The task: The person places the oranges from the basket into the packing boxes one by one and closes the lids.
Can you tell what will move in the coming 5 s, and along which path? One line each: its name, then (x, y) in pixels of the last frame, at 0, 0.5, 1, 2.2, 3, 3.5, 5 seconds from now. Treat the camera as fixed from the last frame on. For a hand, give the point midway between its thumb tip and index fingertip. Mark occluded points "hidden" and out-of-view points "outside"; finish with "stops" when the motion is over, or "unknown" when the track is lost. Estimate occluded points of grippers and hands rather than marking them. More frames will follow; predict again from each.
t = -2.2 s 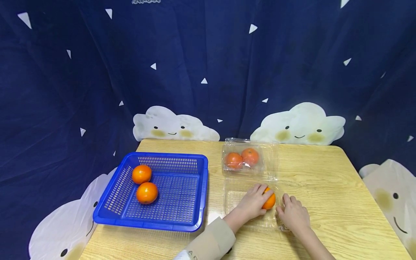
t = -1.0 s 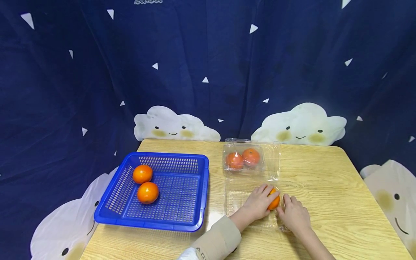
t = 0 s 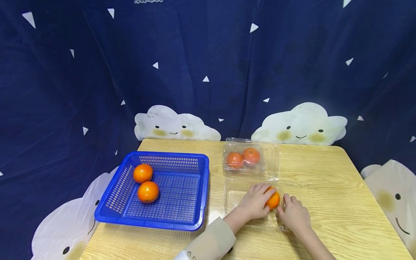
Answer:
left hand: (274, 198) (265, 195) (252, 189) (205, 178) (173, 181) (158, 184) (155, 187)

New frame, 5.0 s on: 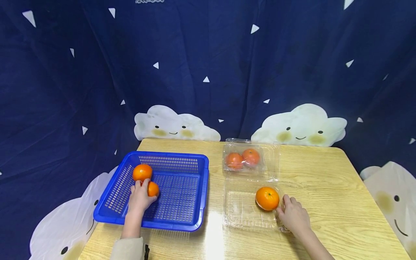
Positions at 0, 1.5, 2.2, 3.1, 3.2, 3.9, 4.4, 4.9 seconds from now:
orange: (150, 191) (178, 176) (196, 177) (224, 186) (225, 187) (240, 198) (250, 208) (254, 212)
left hand: (155, 187) (183, 174) (201, 176) (228, 186) (230, 187) (245, 197) (254, 205) (259, 210)

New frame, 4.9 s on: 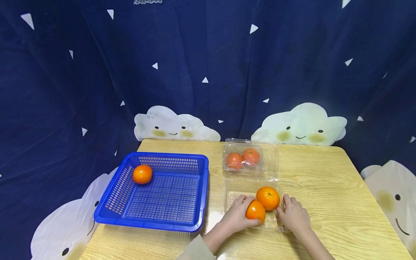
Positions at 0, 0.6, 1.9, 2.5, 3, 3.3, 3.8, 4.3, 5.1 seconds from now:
left hand: (259, 210) (261, 211) (259, 208) (259, 206) (251, 197) (240, 191) (218, 181) (197, 174) (168, 172)

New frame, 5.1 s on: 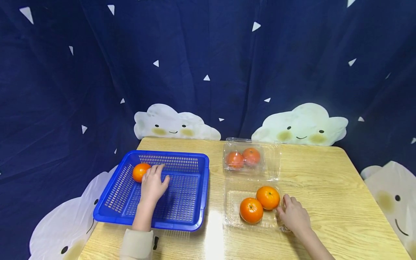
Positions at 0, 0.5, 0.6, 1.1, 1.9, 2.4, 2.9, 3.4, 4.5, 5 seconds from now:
orange: (142, 173) (142, 173) (142, 173) (143, 172) (144, 171) (144, 172) (144, 174) (144, 176) (154, 174) (167, 169)
left hand: (168, 170) (157, 171) (156, 171) (152, 170) (149, 171) (149, 173) (148, 174) (148, 175) (160, 172) (173, 168)

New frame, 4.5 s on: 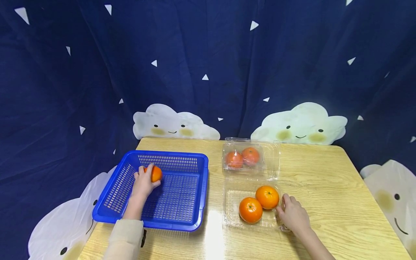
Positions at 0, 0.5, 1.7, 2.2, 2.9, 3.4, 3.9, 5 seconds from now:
orange: (153, 174) (166, 169) (210, 173) (223, 178) (235, 186) (237, 191) stops
left hand: (159, 173) (172, 168) (215, 174) (228, 179) (241, 189) (243, 194) (243, 194) (242, 181)

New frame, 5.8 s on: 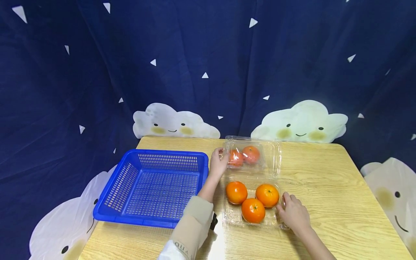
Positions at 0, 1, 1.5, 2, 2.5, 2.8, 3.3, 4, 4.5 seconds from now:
hinged lid of large clear plastic box: (253, 160) (253, 160) (254, 160) (255, 161) (257, 167) (257, 170) (257, 178) (258, 186) (257, 192)
left hand: (228, 149) (229, 148) (230, 145) (234, 146) (238, 157) (240, 161) (240, 172) (240, 180) (239, 187)

